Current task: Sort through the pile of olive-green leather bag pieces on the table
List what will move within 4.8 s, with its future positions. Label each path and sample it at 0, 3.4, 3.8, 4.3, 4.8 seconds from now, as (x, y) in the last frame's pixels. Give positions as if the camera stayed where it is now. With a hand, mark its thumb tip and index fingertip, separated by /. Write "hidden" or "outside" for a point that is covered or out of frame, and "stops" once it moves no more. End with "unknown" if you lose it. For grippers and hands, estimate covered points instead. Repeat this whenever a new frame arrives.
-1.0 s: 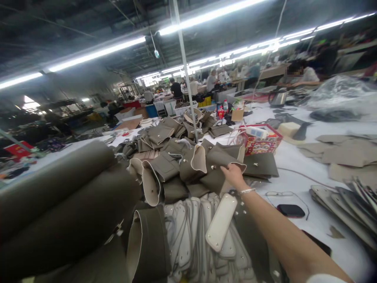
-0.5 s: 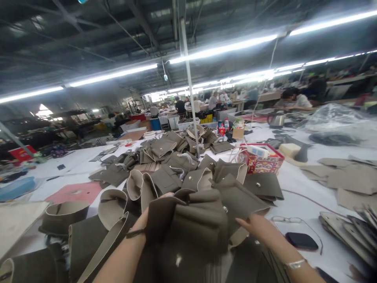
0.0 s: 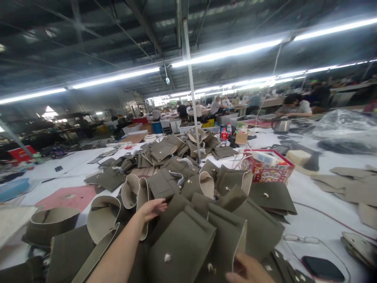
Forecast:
olive-green leather bag shell: (162, 186) (173, 185) (159, 189) (154, 194) (160, 184)
olive-green bag shell with metal clasp: (224, 244) (241, 244) stops
left hand: (162, 197)/(164, 199) (165, 195)/(163, 188) (157, 199)/(153, 194) (148, 202)/(146, 199) (156, 195)/(159, 194)

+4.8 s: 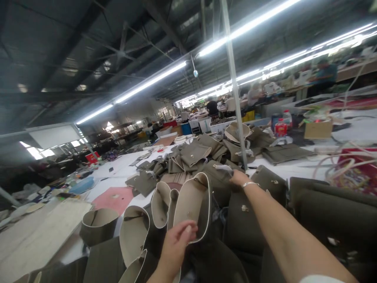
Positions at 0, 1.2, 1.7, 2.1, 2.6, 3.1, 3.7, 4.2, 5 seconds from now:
stack of olive-green leather bag pieces: (218, 263) (218, 263) (218, 263) (218, 263) (218, 263) (218, 263) (218, 263) (218, 263) outside
olive-green leather bag shell: (193, 208) (205, 203) stops
olive-green bag shell with gray handle: (217, 179) hidden outside (301, 255) (359, 258) outside outside hidden hidden
left hand: (189, 228)/(193, 224) (236, 246)/(223, 210) outside/(320, 209) (270, 187)/(266, 177) (301, 156)/(296, 161) (302, 202)/(295, 198) (375, 279)/(356, 231) unknown

